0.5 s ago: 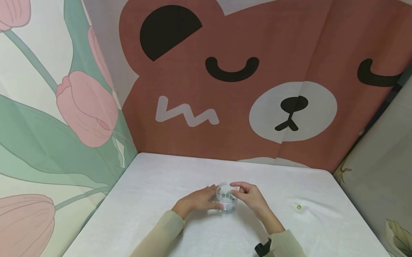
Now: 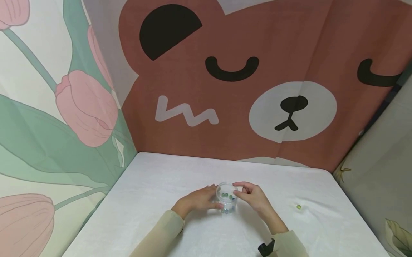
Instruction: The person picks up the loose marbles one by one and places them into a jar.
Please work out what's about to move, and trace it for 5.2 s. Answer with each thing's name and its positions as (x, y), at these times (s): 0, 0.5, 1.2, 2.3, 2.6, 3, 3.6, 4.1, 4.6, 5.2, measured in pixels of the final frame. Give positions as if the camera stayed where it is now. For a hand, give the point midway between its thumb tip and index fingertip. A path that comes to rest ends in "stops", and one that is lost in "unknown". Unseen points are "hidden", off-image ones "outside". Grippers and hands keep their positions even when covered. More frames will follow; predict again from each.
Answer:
yellow-green glass marble: (299, 207) (299, 207) hidden hidden hidden hidden hidden (298, 206) (296, 204) (282, 198)
right hand: (235, 189) (251, 190) (270, 192) (293, 199) (293, 201) (295, 204) (299, 207) (300, 207) (298, 204) (283, 200)

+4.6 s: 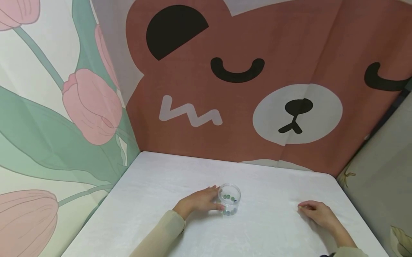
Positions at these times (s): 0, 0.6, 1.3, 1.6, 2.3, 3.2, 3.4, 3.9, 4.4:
yellow-green glass marble: (299, 208) (285, 201) (273, 196) (268, 195) (255, 192) (244, 189) (242, 188) (239, 188) (233, 187)
right hand: (301, 208) (286, 203) (273, 197) (269, 196) (255, 193) (245, 190) (242, 190) (239, 189) (234, 188)

